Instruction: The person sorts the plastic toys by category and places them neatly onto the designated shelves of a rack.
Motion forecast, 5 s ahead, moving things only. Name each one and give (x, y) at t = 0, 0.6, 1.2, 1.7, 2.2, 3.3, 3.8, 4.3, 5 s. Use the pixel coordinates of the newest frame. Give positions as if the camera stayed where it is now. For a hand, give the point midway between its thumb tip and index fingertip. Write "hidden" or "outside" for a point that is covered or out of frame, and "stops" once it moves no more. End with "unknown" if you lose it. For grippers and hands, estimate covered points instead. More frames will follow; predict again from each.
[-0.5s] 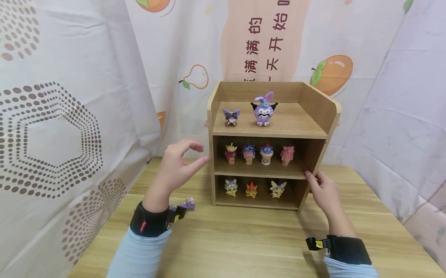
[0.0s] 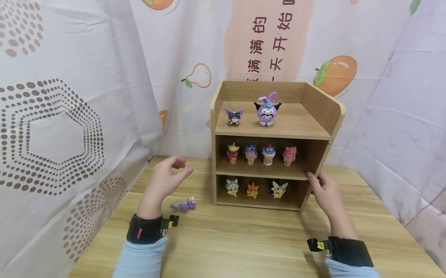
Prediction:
left hand: (192, 167) (186, 183) (186, 198) (188, 208) (188, 209) (187, 200) stops

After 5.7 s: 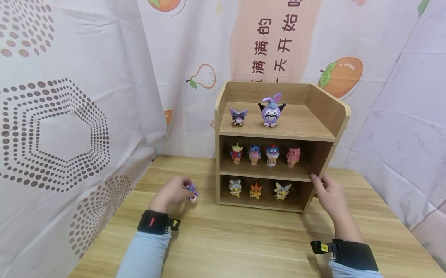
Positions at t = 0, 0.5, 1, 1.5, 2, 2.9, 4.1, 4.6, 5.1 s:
small purple bunny figurine: (192, 192) (201, 186) (219, 181) (247, 173) (271, 155) (300, 117) (306, 113) stops
left hand: (196, 194) (206, 189) (223, 181) (251, 173) (277, 154) (305, 114) (311, 119) (314, 123) (313, 123)

